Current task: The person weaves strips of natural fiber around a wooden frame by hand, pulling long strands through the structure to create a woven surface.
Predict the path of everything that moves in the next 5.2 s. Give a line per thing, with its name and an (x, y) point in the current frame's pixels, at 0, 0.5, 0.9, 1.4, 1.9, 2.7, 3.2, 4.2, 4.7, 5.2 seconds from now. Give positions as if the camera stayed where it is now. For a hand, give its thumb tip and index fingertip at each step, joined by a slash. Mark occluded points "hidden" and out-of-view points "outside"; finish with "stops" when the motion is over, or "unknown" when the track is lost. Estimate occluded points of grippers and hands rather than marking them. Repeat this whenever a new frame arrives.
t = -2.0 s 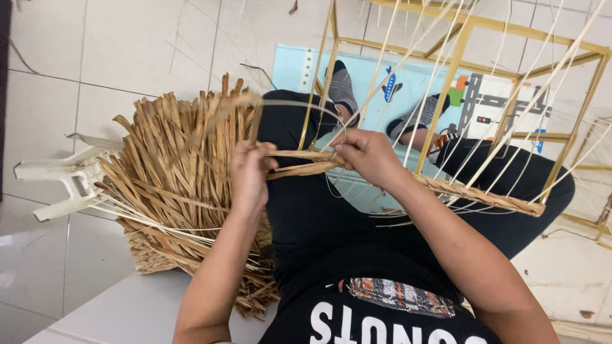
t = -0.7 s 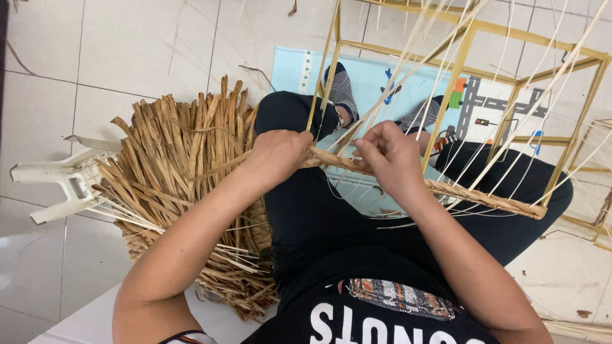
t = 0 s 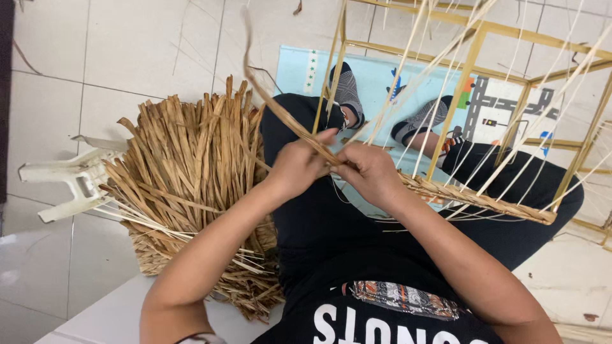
long brown fiber strip: (277, 108) (259, 133) (177, 110) (276, 169) (278, 153) (267, 159) (262, 138) (323, 69) (271, 104) (222, 105)
long brown fiber strip: (268, 167) (293, 175) (286, 181) (243, 174) (234, 168) (239, 170) (257, 173) (265, 170) (256, 176) (251, 178)
left hand: (325, 152)/(330, 135) (293, 151)/(300, 151) (295, 137)/(300, 118) (305, 160)/(302, 159) (305, 148)/(299, 145) (302, 150)/(294, 150) (263, 139)/(255, 137) (291, 146)/(292, 140) (256, 115)/(257, 106) (180, 68)/(216, 76)
right hand: (333, 171)/(339, 167) (330, 157)/(332, 153) (330, 162)/(329, 158) (328, 149)/(330, 153) (330, 150)/(332, 157) (346, 141)/(358, 148) (311, 161)/(318, 158) (313, 157)/(313, 155) (313, 153)/(313, 151) (315, 156)/(310, 139)

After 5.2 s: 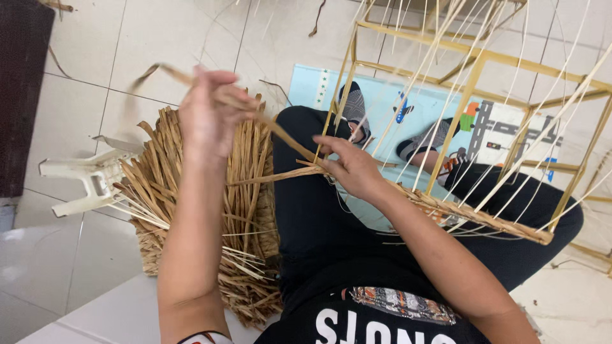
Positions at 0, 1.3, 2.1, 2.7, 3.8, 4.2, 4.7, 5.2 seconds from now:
yellow wooden frame with thin spokes: (466, 132) (464, 132) (476, 142) (478, 139) (481, 136) (476, 135) stops
long brown fiber strip: (244, 107) (424, 183) (448, 190) (425, 160) (437, 139) (456, 183) (451, 185) (453, 174)
long brown fiber strip: (263, 179) (270, 117) (342, 126) (344, 231) (398, 261) stops
left hand: (209, 70)/(241, 80) (310, 158)/(303, 151) (326, 163)/(331, 169) (341, 168)/(343, 162) (353, 177)/(349, 174) (349, 163)/(338, 165) (351, 166)/(345, 162) (348, 167)/(339, 167)
right hand: (326, 163)/(322, 146) (329, 176)/(331, 174) (334, 172)/(343, 163) (371, 255)/(357, 225) (374, 182)/(380, 139) (393, 206)/(393, 199) (475, 180)/(485, 123) (548, 170)/(556, 137)

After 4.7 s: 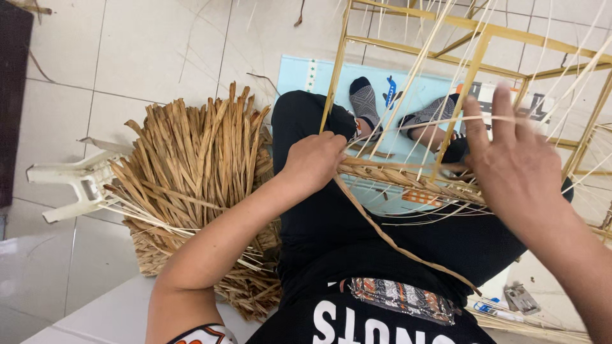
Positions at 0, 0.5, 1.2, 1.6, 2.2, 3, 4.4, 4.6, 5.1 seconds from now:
long brown fiber strip: (445, 167) (446, 156) (465, 208) (448, 220) (429, 220) (408, 219) (414, 156) (455, 136) (451, 198)
long brown fiber strip: (394, 247) (394, 250) (407, 236) (424, 200) (435, 169) (462, 200) (458, 203) (459, 204) (471, 205)
left hand: (343, 155)/(337, 151) (340, 156)/(331, 156) (344, 156)/(345, 154) (347, 164)/(345, 160) (347, 159)/(348, 158) (351, 154)/(345, 155) (359, 166)/(359, 160) (356, 172)/(357, 169) (363, 161)/(360, 155)
right hand: (468, 161)/(475, 101) (541, 146)/(548, 112) (380, 210)/(375, 184) (361, 168)/(357, 154) (415, 132)/(407, 111) (376, 185)/(382, 182) (403, 170)/(411, 138) (424, 156)/(470, 107) (398, 187)/(403, 182)

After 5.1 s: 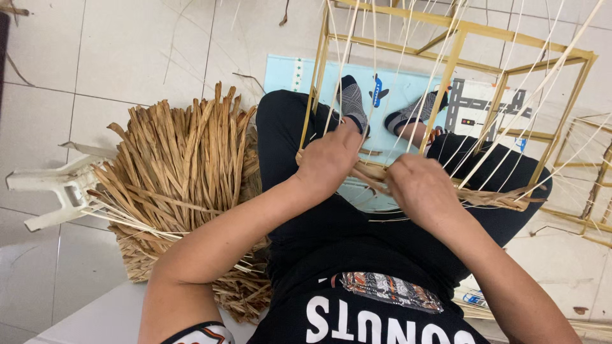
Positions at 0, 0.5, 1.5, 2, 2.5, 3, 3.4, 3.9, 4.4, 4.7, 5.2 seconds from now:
yellow wooden frame with thin spokes: (440, 105) (438, 104) (440, 103) (435, 98) (431, 96) (437, 100) (437, 100) (437, 100) (442, 110) stops
long brown fiber strip: (440, 189) (406, 235) (461, 192) (466, 202) (468, 217) (459, 212) (459, 212) (459, 212) (478, 221) (477, 197) (473, 193)
long brown fiber strip: (459, 196) (454, 185) (488, 162) (468, 186) (464, 185) (464, 187) (464, 187) (464, 187) (475, 192) (482, 201) (482, 197)
wide tan fiber strip: hidden hidden hidden hidden hidden (176, 118) (340, 171) (432, 168) (479, 207) (502, 205) (512, 193)
left hand: (353, 156)/(350, 150) (362, 166)/(361, 163) (364, 165)/(367, 162) (258, 111)/(257, 109) (230, 167)/(226, 163) (216, 125)/(221, 126) (270, 137)/(271, 134) (332, 149)/(330, 144) (375, 172)/(371, 169) (369, 164)/(366, 161) (365, 170)/(362, 169)
right hand: (388, 181)/(392, 176) (406, 203)/(390, 179) (390, 168)/(392, 156) (397, 175)/(419, 171) (385, 175)/(395, 167) (334, 183)/(329, 174) (364, 192)/(361, 188) (497, 172)/(504, 152) (392, 185)/(393, 178) (393, 180)/(395, 175) (364, 168)/(371, 163)

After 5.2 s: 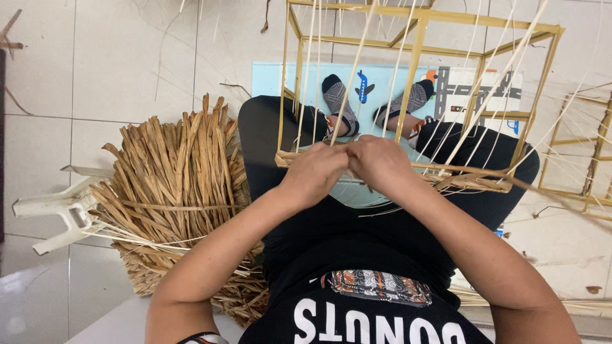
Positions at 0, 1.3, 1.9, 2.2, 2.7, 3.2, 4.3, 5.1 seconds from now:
long brown fiber strip: (449, 177) (433, 136) (437, 131) (459, 128) (465, 129) (468, 140) (465, 138) (461, 162)
long brown fiber strip: (459, 180) (460, 200) (422, 212) (419, 212) (434, 200) (487, 121) (486, 179) (460, 218)
wide tan fiber strip: (488, 173) (489, 212) (441, 233) (440, 234) (458, 220) (508, 116) (507, 151) (477, 190)
left hand: (343, 166)/(340, 165) (361, 167)/(357, 162) (357, 161)/(360, 157) (358, 161)/(361, 159) (373, 160)/(375, 159) (376, 167)/(373, 162) (381, 167)/(379, 165) (385, 164)/(387, 161)
right hand: (344, 164)/(352, 158) (375, 164)/(376, 158) (443, 140)/(428, 121) (400, 166)/(405, 141) (403, 188)/(413, 177) (401, 172)/(405, 169) (407, 177)/(411, 160) (396, 198)/(407, 187)

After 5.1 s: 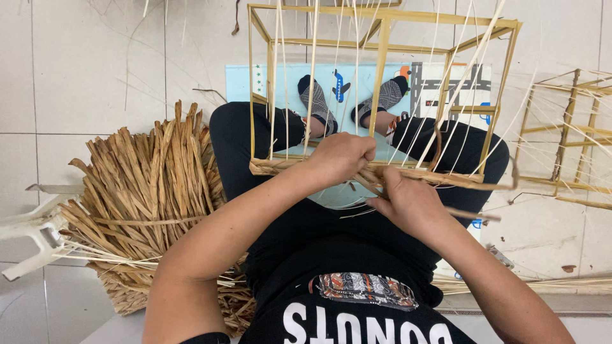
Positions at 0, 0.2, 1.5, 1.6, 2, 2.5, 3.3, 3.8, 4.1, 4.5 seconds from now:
yellow wooden frame with thin spokes: (379, 94) (378, 94) (374, 94) (374, 95) (373, 96) (367, 87) (366, 95) (367, 91) stops
long brown fiber strip: (437, 153) (432, 170) (403, 223) (398, 207) (407, 206) (410, 213) (465, 130) (444, 170) (442, 173) (435, 179)
long brown fiber strip: (440, 208) (456, 175) (374, 92) (356, 82) (372, 118) (446, 172) (433, 188) (424, 190) (466, 198) (439, 190)
wide tan fiber strip: (454, 180) (470, 169) (378, 73) (384, 74) (378, 108) (461, 170) (457, 191) (438, 195) (480, 202) (454, 196)
left hand: (364, 160)/(366, 156) (369, 172)/(371, 161) (366, 154)/(362, 151) (363, 151)/(359, 147) (358, 160)/(356, 161) (372, 153)/(377, 150) (370, 161)/(371, 153) (374, 166)/(374, 164) (384, 159)/(383, 152) (385, 166)/(391, 162)
right hand: (377, 193)/(387, 181) (399, 167)/(415, 166) (376, 147)/(375, 138) (367, 140)/(374, 129) (372, 135)/(379, 118) (412, 183)/(410, 174) (394, 147)/(390, 155) (426, 163)/(438, 131) (407, 177)/(411, 171) (415, 176)/(421, 175)

